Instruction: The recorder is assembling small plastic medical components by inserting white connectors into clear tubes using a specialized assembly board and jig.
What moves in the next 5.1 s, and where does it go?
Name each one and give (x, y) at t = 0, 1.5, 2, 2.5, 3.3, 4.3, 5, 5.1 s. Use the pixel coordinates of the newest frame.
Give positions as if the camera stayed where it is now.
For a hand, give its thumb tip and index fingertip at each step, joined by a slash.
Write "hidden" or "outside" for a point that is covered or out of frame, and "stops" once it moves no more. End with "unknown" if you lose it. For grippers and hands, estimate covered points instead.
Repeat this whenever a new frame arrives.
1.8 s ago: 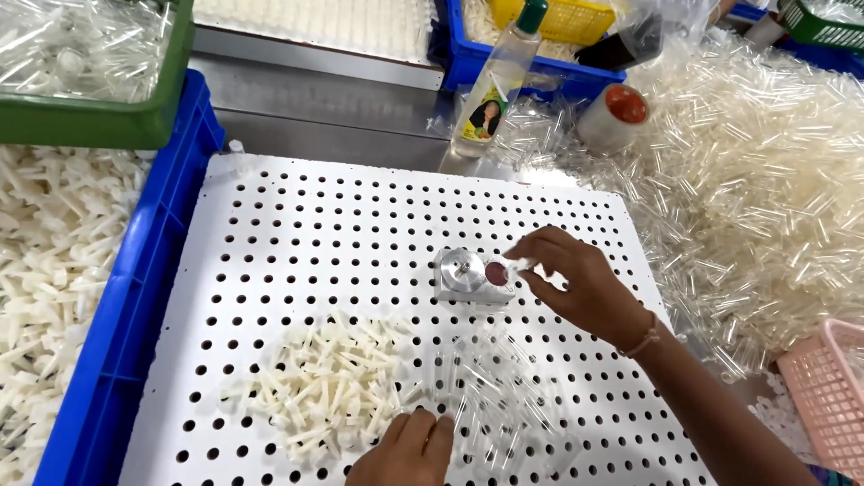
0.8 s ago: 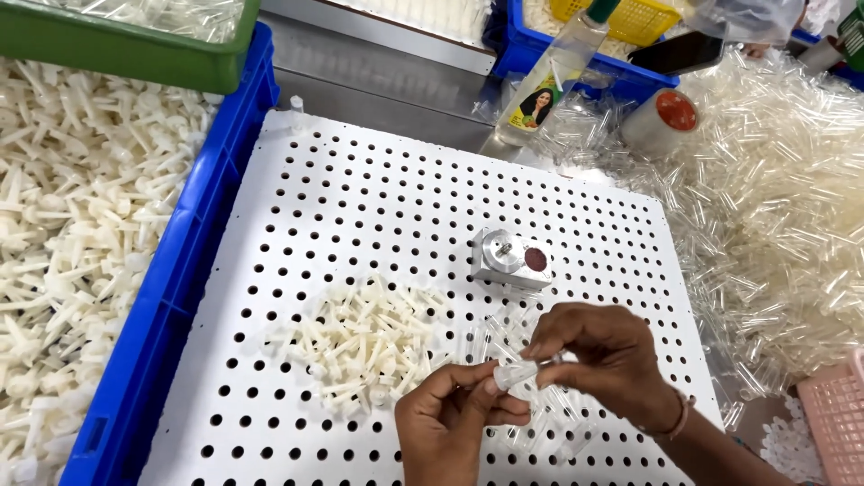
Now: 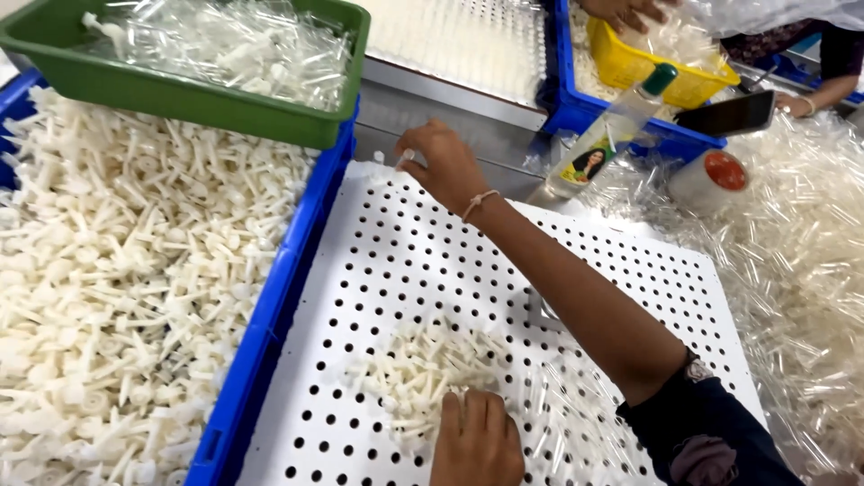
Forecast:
clear plastic tube: hidden (626, 292) (612, 292) (585, 375) (549, 375) (423, 155) stops
white plastic connector: hidden hidden hidden (513, 408) hidden (419, 169) stops
right hand: (399, 167)/(400, 156) (636, 307)/(634, 285) (618, 299)/(619, 280) (608, 381)/(605, 358) (566, 353)/(570, 348) (560, 296)/(563, 291) (617, 376)/(600, 346) (623, 372)/(607, 339)

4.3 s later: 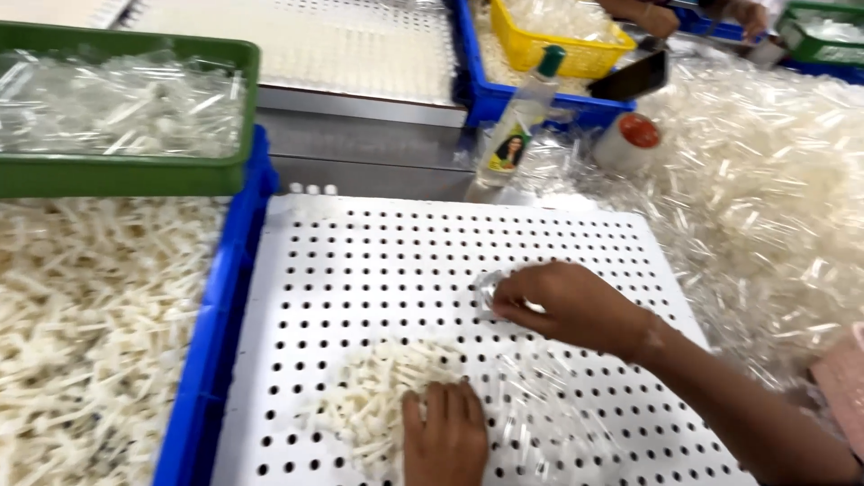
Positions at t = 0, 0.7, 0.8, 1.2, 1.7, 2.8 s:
clear plastic tube: hidden (557, 353) (566, 348) (592, 296) (551, 287) (535, 404)
white plastic connector: hidden hidden hidden hidden (509, 452) (517, 411)
left hand: (470, 401)/(460, 383) (464, 431)/(464, 427) (460, 438)/(459, 432) (467, 478)/(465, 462) (510, 467)/(510, 454) (505, 415)/(512, 409)
right hand: (494, 315)/(498, 307) (571, 373)/(551, 346) (576, 367)/(556, 338) (592, 310)/(598, 289) (557, 296)/(545, 280) (553, 419)/(550, 399)

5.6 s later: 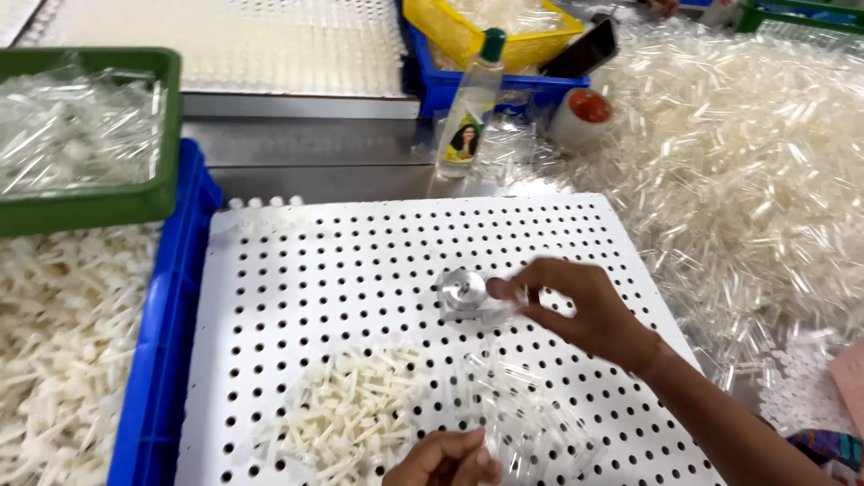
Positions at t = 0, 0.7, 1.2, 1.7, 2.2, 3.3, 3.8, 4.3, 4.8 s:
clear plastic tube: (514, 296) (491, 421) (350, 219) (309, 195) stops
white plastic connector: (486, 447) (479, 421) (332, 227) (311, 210) stops
clear plastic tube: hidden hidden hidden hidden (497, 368) (498, 273) (495, 275) (485, 402) (476, 426)
white plastic connector: hidden hidden hidden hidden hidden hidden (470, 448) (478, 422) (471, 436)
left hand: (478, 445)/(475, 435) (461, 427)/(468, 418) (405, 459)/(402, 435) (425, 442)/(420, 452) (400, 459)/(401, 441) (442, 480)/(440, 475) (463, 469)/(467, 456) (453, 432)/(460, 416) (450, 461)/(451, 450)
right hand: (518, 306)/(503, 284) (508, 439)/(508, 419) (343, 226)/(343, 213) (318, 221)/(304, 166) (502, 380)/(504, 356) (507, 280)/(495, 263) (498, 285)/(486, 271) (495, 414)/(489, 394) (481, 428)/(484, 412)

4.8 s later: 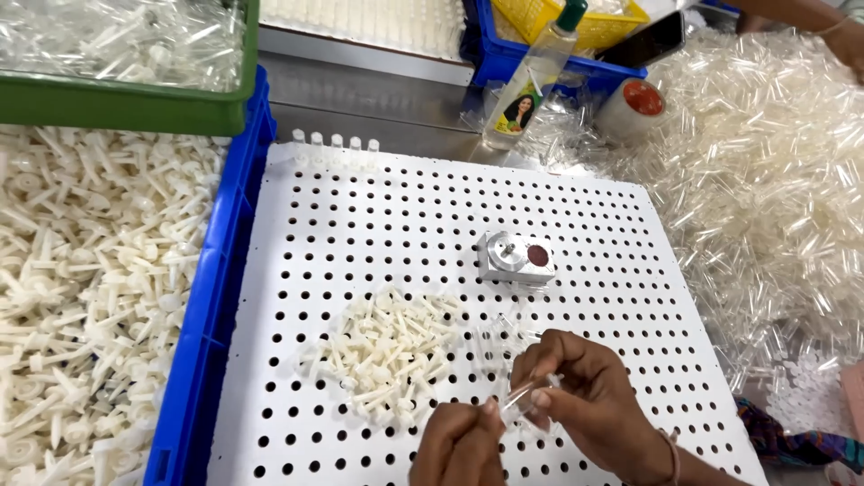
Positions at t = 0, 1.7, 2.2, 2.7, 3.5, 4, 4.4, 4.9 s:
clear plastic tube: (521, 393) (393, 142) stops
white plastic connector: (495, 408) (392, 157) stops
clear plastic tube: hidden (587, 298) (560, 251) (553, 259) (541, 376) (441, 142) (413, 135) (412, 139)
white plastic connector: hidden hidden hidden (516, 454) (516, 392) (424, 153) (409, 151) (410, 152)
right hand: (530, 395)/(533, 381) (585, 311)/(576, 296) (560, 265)/(558, 241) (557, 274)/(554, 249) (553, 385)/(550, 370) (434, 153)/(438, 137) (409, 141)/(410, 124) (397, 151)/(398, 109)

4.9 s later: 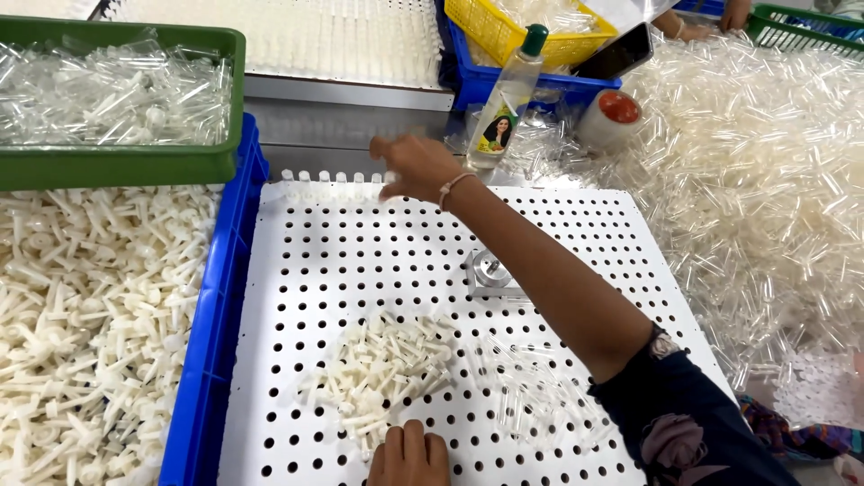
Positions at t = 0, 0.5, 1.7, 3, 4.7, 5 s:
clear plastic tube: hidden hidden (546, 273) (536, 381) (408, 180) (408, 180)
white plastic connector: hidden hidden hidden (524, 405) (408, 193) (408, 193)
left hand: (421, 445)/(422, 436) (424, 453)/(426, 438) (458, 456)/(458, 451) (498, 405)/(504, 396) unknown
right hand: (382, 194)/(380, 156) (432, 158)/(463, 174) (550, 284)/(545, 265) (548, 387)/(541, 371) (407, 192)/(406, 163) (436, 290)/(431, 262)

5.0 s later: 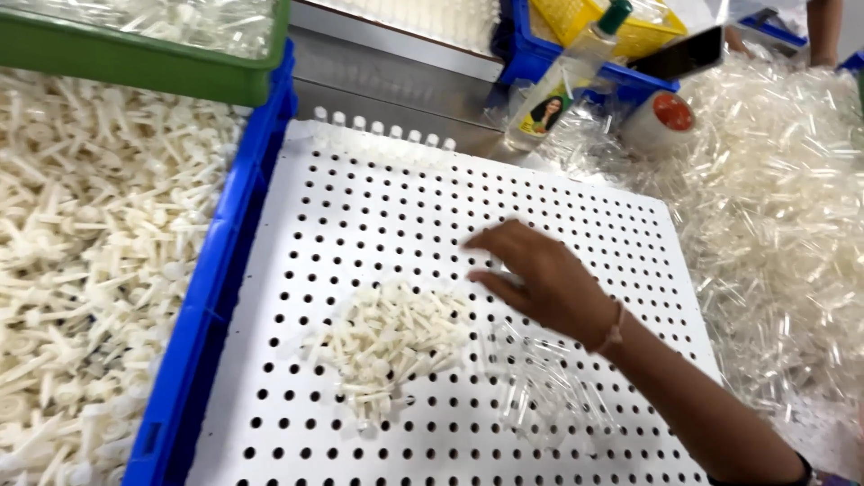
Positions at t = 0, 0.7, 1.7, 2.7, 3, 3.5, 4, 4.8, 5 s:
clear plastic tube: hidden (540, 335) (601, 275) (557, 377) (556, 382) (503, 166) (475, 157) stops
white plastic connector: hidden hidden hidden (527, 386) (527, 384) (485, 173) (469, 174) stops
clear plastic tube: hidden hidden hidden hidden hidden hidden hidden (519, 323) (577, 274)
right hand: (471, 280)/(471, 248) (538, 349)/(531, 323) (595, 286)/(601, 266) (572, 383)/(574, 364) (567, 394)/(571, 374) (498, 174)/(502, 161) (469, 166)/(476, 144) (511, 335)/(520, 316) (576, 287)/(572, 266)

